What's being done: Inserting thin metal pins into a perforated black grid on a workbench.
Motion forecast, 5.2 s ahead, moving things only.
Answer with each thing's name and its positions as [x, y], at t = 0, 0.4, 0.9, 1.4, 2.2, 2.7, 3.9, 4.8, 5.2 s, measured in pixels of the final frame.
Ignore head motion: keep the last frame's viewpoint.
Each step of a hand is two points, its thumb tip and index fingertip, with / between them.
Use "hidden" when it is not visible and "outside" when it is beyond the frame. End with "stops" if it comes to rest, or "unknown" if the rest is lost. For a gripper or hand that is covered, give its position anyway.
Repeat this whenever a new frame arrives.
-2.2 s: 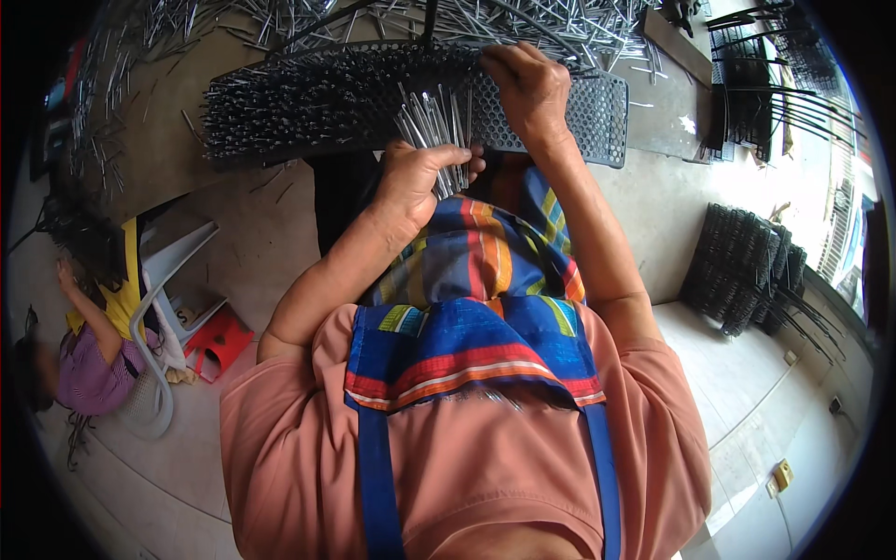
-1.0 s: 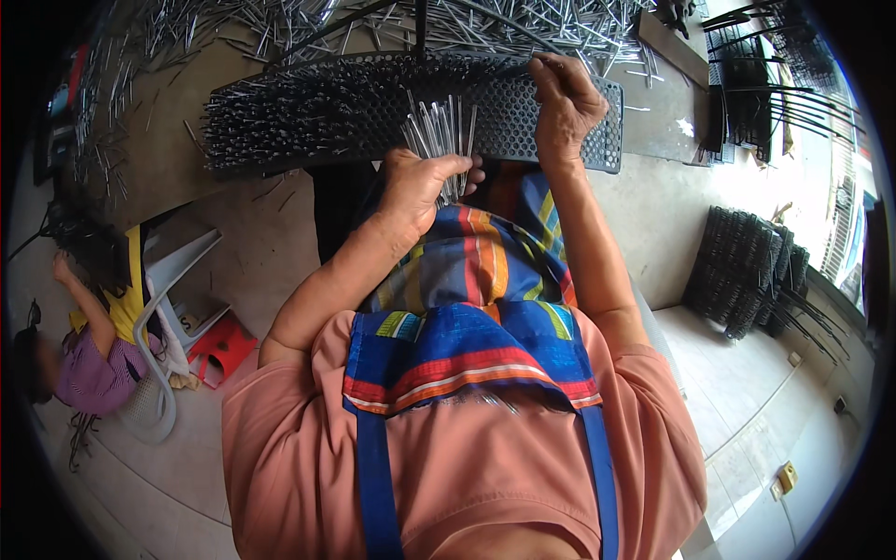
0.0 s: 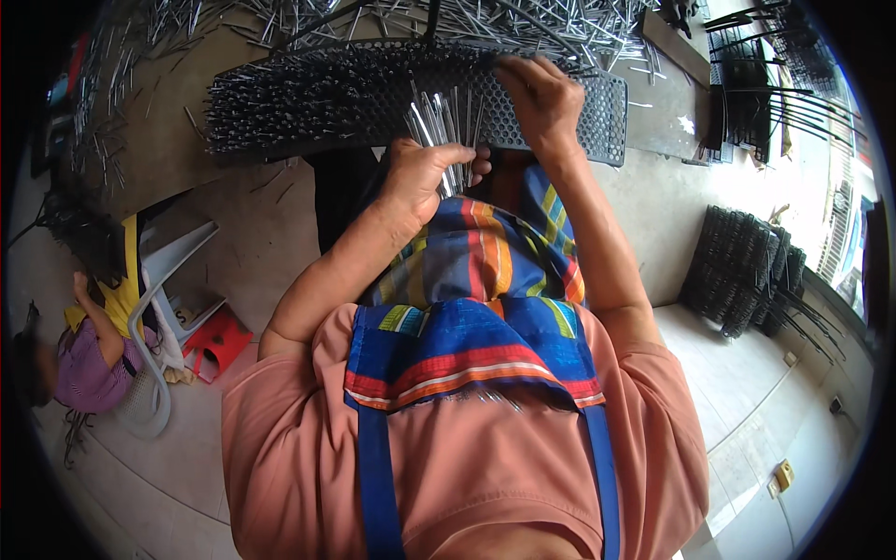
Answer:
bundle of thin metal pins: [444, 133] [436, 156] [400, 144] [402, 142] [414, 145] [409, 140] [416, 136] [427, 139] [414, 146]
left hand: [471, 155]/[474, 137] [459, 176]/[462, 153] [435, 165]/[433, 143] [431, 157]/[429, 139] [441, 157]/[442, 137] [437, 147]/[441, 142] [448, 144]/[444, 132] [458, 147]/[455, 126] [443, 146]/[445, 137]
right hand: [499, 73]/[502, 67] [461, 134]/[466, 140] [452, 61]/[454, 53] [433, 66]/[437, 54] [445, 109]/[447, 113] [469, 58]/[472, 52] [440, 71]/[445, 51] [451, 114]/[453, 112] [477, 80]/[480, 90]

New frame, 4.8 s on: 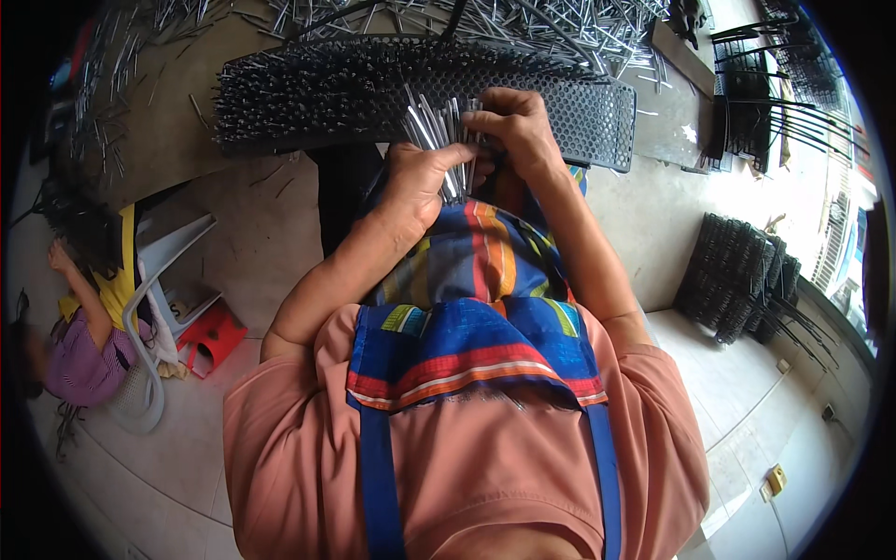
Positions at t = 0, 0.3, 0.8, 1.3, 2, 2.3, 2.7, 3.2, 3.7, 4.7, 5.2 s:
left hand: [475, 147]/[472, 126] [459, 145]/[461, 136] [468, 173]/[468, 154] [467, 168]/[470, 155] [472, 161]/[474, 147] [472, 157]/[473, 138] [471, 156]/[476, 143] [478, 158]/[482, 138] [476, 155]/[479, 142] [482, 142]/[487, 138] [483, 145]/[487, 137]
right hand: [469, 113]/[470, 112] [497, 81]/[500, 92] [522, 85]/[519, 85] [516, 67]/[518, 61] [491, 73]/[495, 60] [490, 64]/[494, 51] [499, 67]/[501, 59] [492, 103]/[496, 101] [544, 69]/[550, 67] [508, 68]/[507, 47] [513, 62]/[510, 44]

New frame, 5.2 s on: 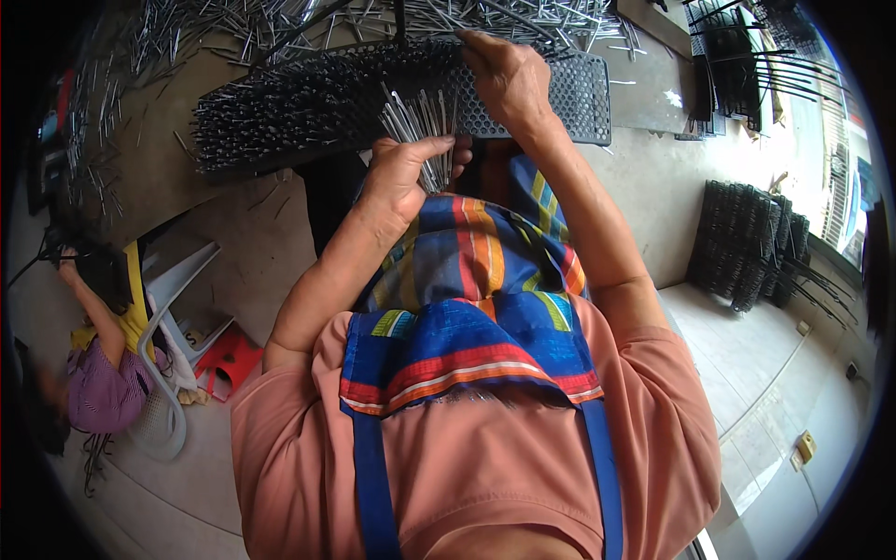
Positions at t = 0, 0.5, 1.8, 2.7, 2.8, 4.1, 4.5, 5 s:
bundle of thin metal pins: [423, 127] [429, 125] [412, 146] [421, 147] [419, 146] [391, 152] stops
left hand: [449, 139]/[454, 130] [459, 140]/[464, 125] [440, 164]/[441, 145] [446, 160]/[448, 147] [445, 158]/[447, 148] [416, 158]/[419, 148] [417, 153]/[420, 146] [414, 147]/[414, 136]
right hand: [467, 52]/[462, 34] [476, 89]/[476, 80] [487, 61]/[484, 52] [501, 51]/[505, 46] [497, 53]/[500, 46] [434, 61]/[437, 54] [414, 66]/[417, 57] [419, 116]/[426, 121]

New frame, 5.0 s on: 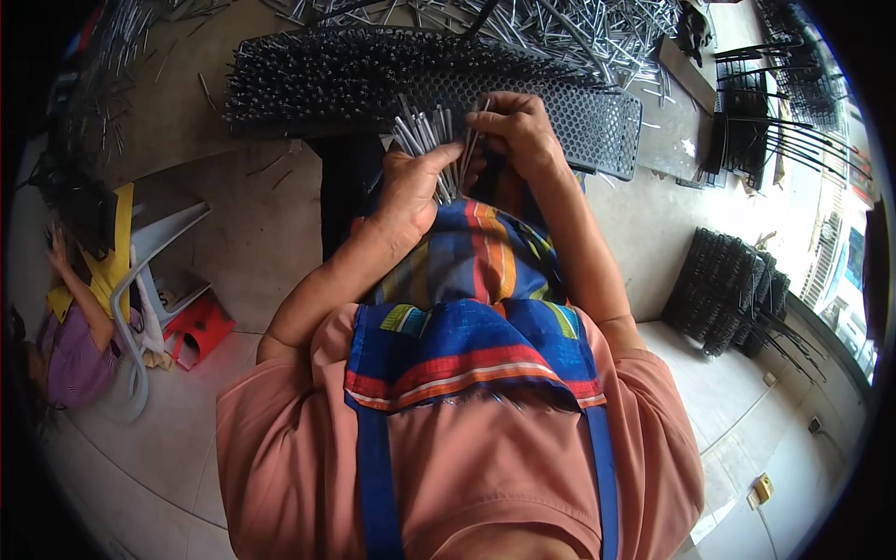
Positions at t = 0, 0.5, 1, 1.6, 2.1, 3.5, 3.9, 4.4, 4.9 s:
bundle of thin metal pins: [431, 141] [438, 170] [437, 138] [447, 147] [447, 141] [458, 142] [455, 139] stops
left hand: [462, 143]/[463, 133] [458, 193]/[464, 188] [464, 148]/[467, 136] [474, 162]/[478, 152] [474, 159]/[479, 149] [481, 156]/[487, 147] [482, 155]/[479, 141] stops
right hand: [472, 115]/[477, 121] [505, 73]/[512, 67] [489, 98]/[496, 101] [536, 74]/[540, 66] [524, 77]/[528, 69] [554, 78]/[558, 73] [538, 78]/[542, 71] [532, 81]/[536, 71] [497, 123]/[504, 125]

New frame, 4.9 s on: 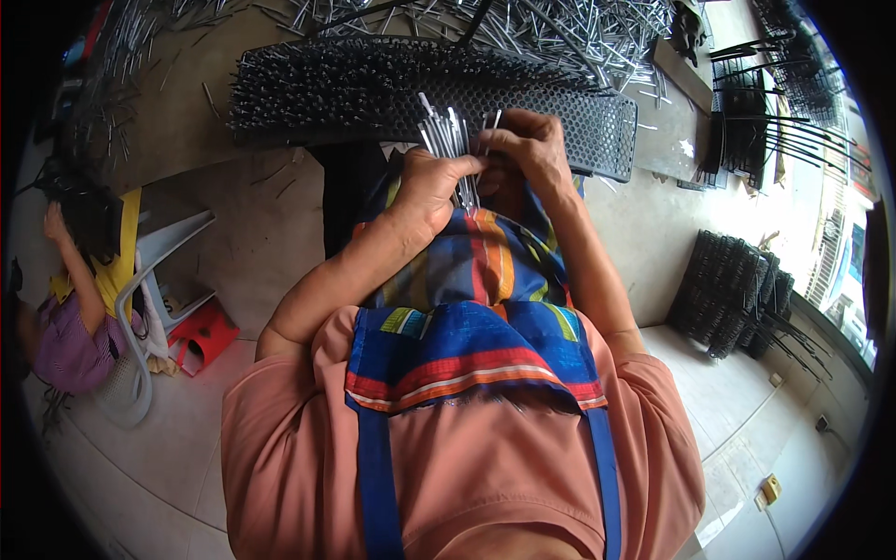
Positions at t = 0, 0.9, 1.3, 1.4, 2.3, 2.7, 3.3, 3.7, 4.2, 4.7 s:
bundle of thin metal pins: [447, 144] [426, 164] [427, 160] [429, 157] [414, 143] [437, 156] [431, 159] [430, 156] [430, 147] [440, 152]
left hand: [483, 157]/[483, 145] [448, 180]/[453, 170] [447, 173]/[449, 165] [450, 171]/[453, 165] [441, 161]/[439, 136] [462, 170]/[461, 152] [453, 171]/[460, 159] [452, 169]/[456, 156] [457, 165]/[462, 146] [468, 162]/[476, 148]
right hand: [493, 128]/[500, 130] [455, 87]/[456, 76] [439, 67]/[440, 59] [436, 69]/[438, 59] [454, 111]/[462, 120] [470, 133]/[472, 138] [487, 77]/[494, 72] [465, 74]/[470, 66] [477, 98]/[481, 91] [473, 121]/[474, 122]

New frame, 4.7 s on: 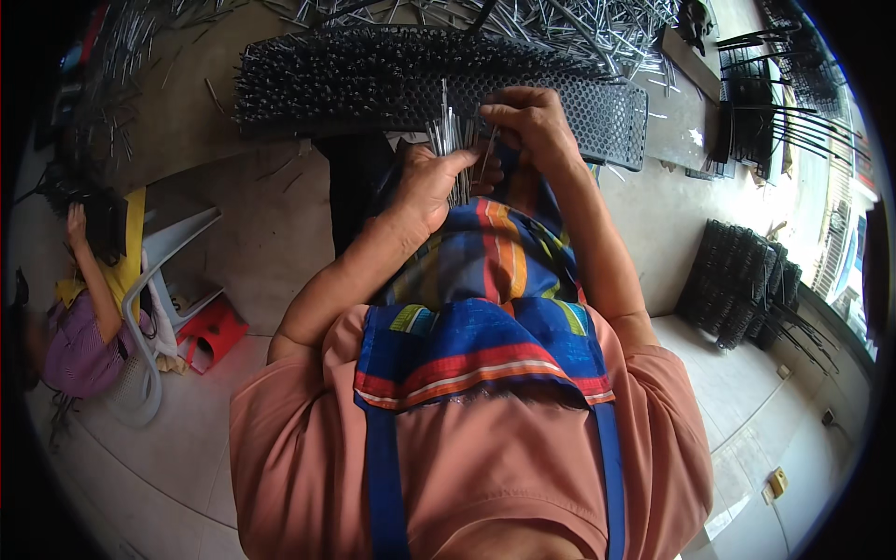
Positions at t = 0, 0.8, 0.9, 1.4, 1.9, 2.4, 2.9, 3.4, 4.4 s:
bundle of thin metal pins: [452, 143] [452, 146] [456, 148] [448, 137] [453, 137] [459, 136] [476, 150] [473, 139] [470, 148]
left hand: [481, 152]/[489, 137] [473, 159]/[480, 151] [475, 158]/[481, 149] [474, 151]/[478, 135] [473, 135]/[481, 140] [477, 144]/[486, 143] [493, 161]/[501, 159] [497, 149]/[502, 139] [487, 157]/[494, 147]
right hand: [485, 110]/[486, 112] [512, 67]/[518, 62] [499, 71]/[503, 63] [487, 99]/[492, 98] [542, 69]/[546, 65] [519, 74]/[525, 65] [542, 81]/[542, 79] [534, 81]/[537, 69] [564, 77]/[571, 75]

